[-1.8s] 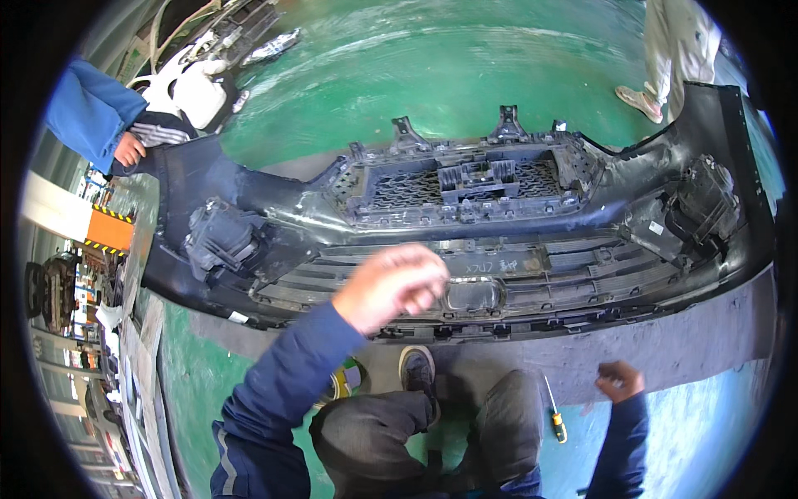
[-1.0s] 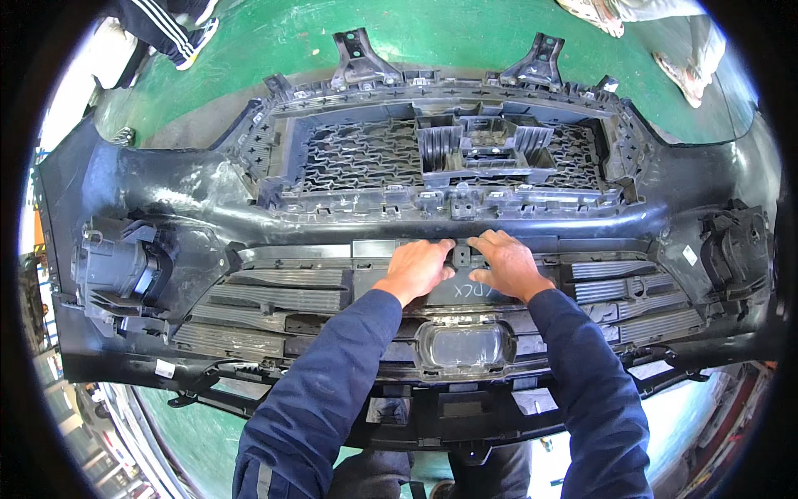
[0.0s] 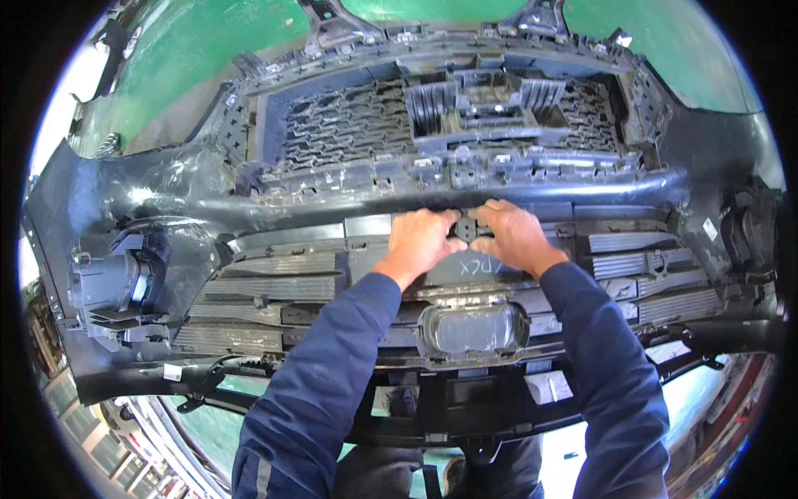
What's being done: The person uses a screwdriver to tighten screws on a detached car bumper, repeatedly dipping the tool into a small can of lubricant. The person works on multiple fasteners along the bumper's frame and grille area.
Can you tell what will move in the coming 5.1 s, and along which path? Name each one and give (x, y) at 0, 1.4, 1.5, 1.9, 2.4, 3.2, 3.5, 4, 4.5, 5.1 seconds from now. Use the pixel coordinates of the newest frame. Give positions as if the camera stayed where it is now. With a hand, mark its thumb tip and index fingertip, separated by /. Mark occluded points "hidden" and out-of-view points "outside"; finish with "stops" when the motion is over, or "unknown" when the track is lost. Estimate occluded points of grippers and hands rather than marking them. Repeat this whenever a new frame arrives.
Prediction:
yellow and green handled screwdriver: (558, 411) (558, 411) (558, 411) (558, 411) (558, 411) (558, 411) (558, 411) (542, 393) (491, 331) (445, 317)
left hand: (461, 248)/(454, 218) (453, 221)/(460, 227) (455, 221)/(461, 226) (463, 238)/(446, 219) (466, 242)/(451, 220) (475, 238)/(457, 220) (475, 245)/(455, 233) (465, 251)/(449, 223) (455, 257)/(444, 228) (451, 258)/(440, 230)
right hand: (477, 246)/(476, 218) (480, 229)/(468, 214) (480, 229)/(469, 215) (476, 228)/(478, 216) (479, 221)/(486, 221) (653, 360)/(655, 328) (575, 432)/(591, 414) (596, 489)/(595, 481) (520, 373)/(507, 337) (472, 359)/(453, 325)

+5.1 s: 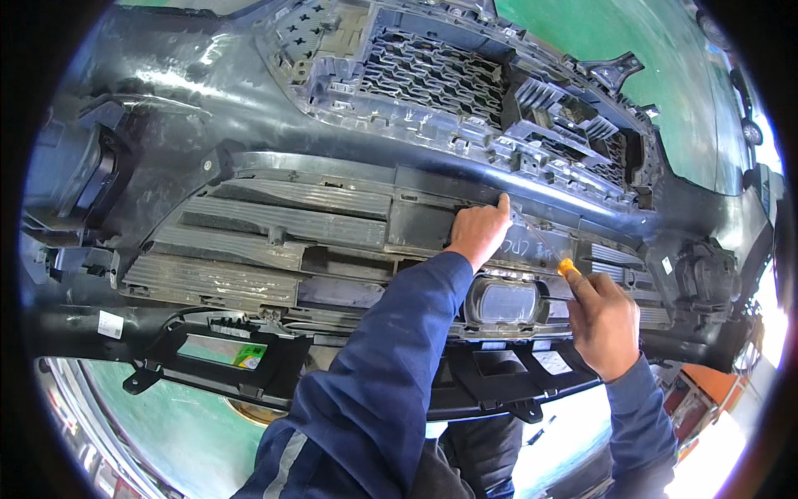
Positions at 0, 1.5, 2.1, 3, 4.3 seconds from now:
yellow and green handled screwdriver: (565, 266) (493, 194) (548, 268) (614, 217) (617, 230)
left hand: (507, 225)/(500, 197) (520, 210)/(523, 183) (519, 216)/(511, 189) (526, 218)/(515, 189) (522, 222)/(518, 195)
right hand: (579, 307)/(572, 273) (437, 180)/(453, 193) (535, 345)/(552, 332) (597, 229)/(596, 234) (641, 270)/(631, 235)

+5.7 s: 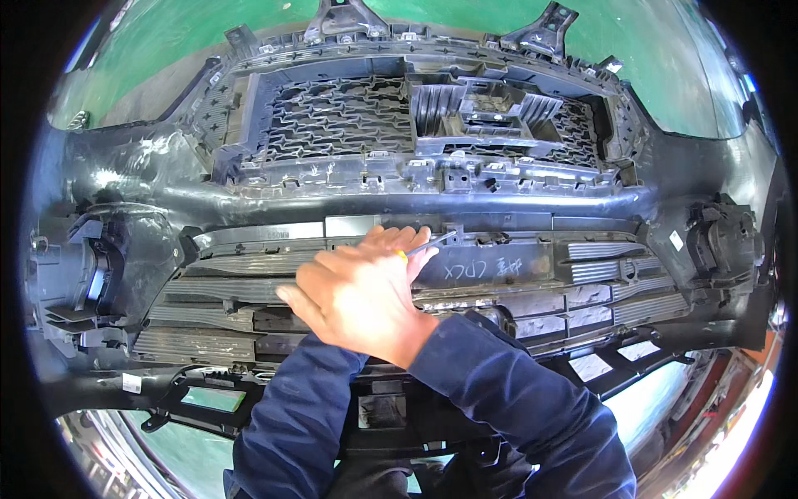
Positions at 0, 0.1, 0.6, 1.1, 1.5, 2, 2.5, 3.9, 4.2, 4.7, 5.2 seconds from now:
yellow and green handled screwdriver: (401, 256) (401, 245) (411, 269) (484, 290) (538, 222) (540, 251) (616, 236) (519, 236) (525, 229) (565, 232) (539, 216)
left hand: (424, 256)/(421, 236) (422, 253)/(419, 235) (425, 248)/(415, 243) (451, 252)/(441, 220) (456, 252)/(445, 219) (457, 253)/(447, 220) (457, 255)/(449, 222) (461, 249)/(449, 217) (461, 242)/(449, 211) (462, 248)/(454, 213) (459, 243)/(446, 211)
right hand: (293, 293)/(322, 293) (287, 267)/(314, 271) (331, 334)/(352, 326) (480, 386)/(504, 369) (616, 205)/(586, 226) (582, 268)/(583, 240) (634, 290)/(624, 243) (483, 233)/(461, 220) (487, 224)/(469, 216) (491, 234)/(495, 219) (469, 242)/(476, 227)

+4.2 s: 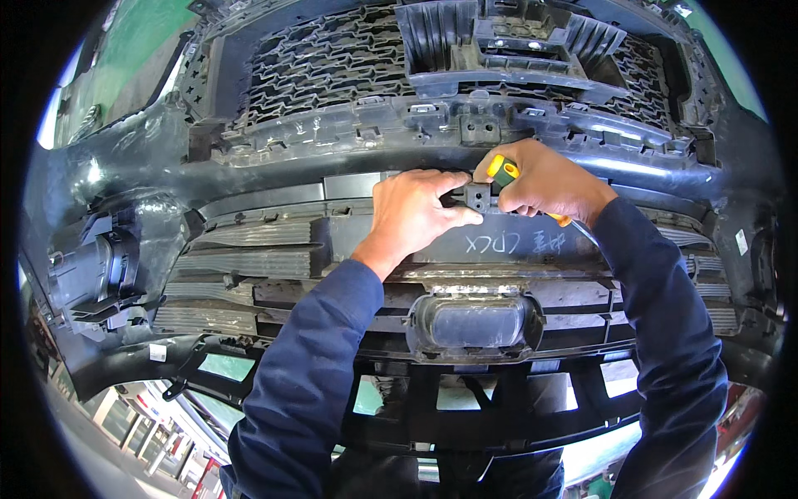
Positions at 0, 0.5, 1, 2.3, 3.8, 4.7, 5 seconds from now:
yellow and green handled screwdriver: (557, 215) (612, 222) (581, 194) (769, 279) (571, 249) (569, 260) (574, 239)
left hand: (475, 222)/(462, 182) (475, 230)/(468, 184) (473, 222)/(460, 180) (467, 283)/(477, 264) (456, 208)/(481, 188) (462, 226)/(474, 186) (472, 228)/(481, 182)
right hand: (504, 205)/(483, 191) (513, 215)/(520, 194) (487, 221)/(497, 202) (749, 286)/(759, 237) (498, 207)/(492, 205) (504, 215)/(502, 214) (502, 223)/(504, 190)

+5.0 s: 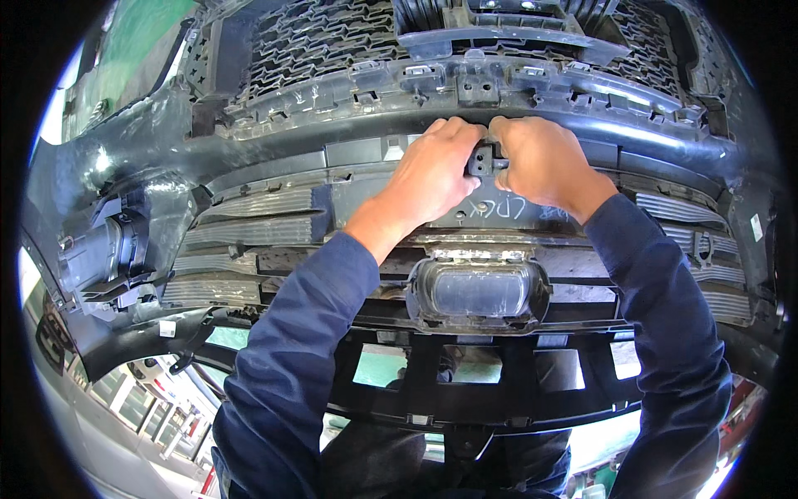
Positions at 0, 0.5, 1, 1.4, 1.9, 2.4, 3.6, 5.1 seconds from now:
yellow and green handled screwdriver: (582, 194) (588, 162) (588, 163) (626, 180) (684, 216) (549, 340) (369, 256) (702, 250)
left hand: (474, 182)/(482, 133) (469, 179)/(473, 130) (477, 182)/(481, 131) (471, 187)/(474, 147) (470, 195)/(461, 155) (462, 199)/(455, 160) (435, 186)/(425, 160) (467, 180)/(459, 139)
right hand: (505, 177)/(507, 142) (497, 173)/(501, 143) (493, 179)/(502, 153) (560, 152)/(535, 131) (708, 237)/(716, 224) (568, 397)/(560, 353) (324, 293)/(400, 248) (696, 363)/(701, 208)

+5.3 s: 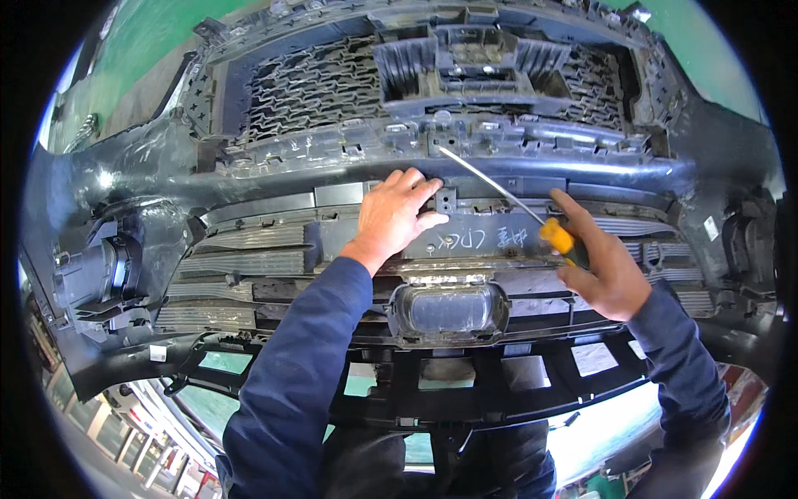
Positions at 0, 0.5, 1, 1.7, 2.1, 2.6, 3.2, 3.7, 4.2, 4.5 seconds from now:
yellow and green handled screwdriver: (547, 228) (548, 244) (547, 256) (547, 209) (529, 241) (557, 269) (560, 267) (537, 258) (444, 202) (430, 201)
left hand: (444, 219)/(437, 182) (447, 218)/(441, 182) (449, 220)/(440, 186) (451, 217)/(450, 182) (451, 219)/(447, 184) (442, 211)/(444, 180) (401, 215)/(410, 182) (398, 227)/(397, 204) (399, 226)/(391, 201) (399, 224)/(391, 201)
right hand: (571, 275)/(560, 194) (574, 280)/(562, 232) (573, 292)/(562, 249) (589, 218)/(564, 195) (566, 275)/(548, 238) (576, 317)/(577, 260) (581, 315)/(582, 267) (569, 308)/(566, 250) (440, 215)/(454, 189) (424, 217)/(442, 193)

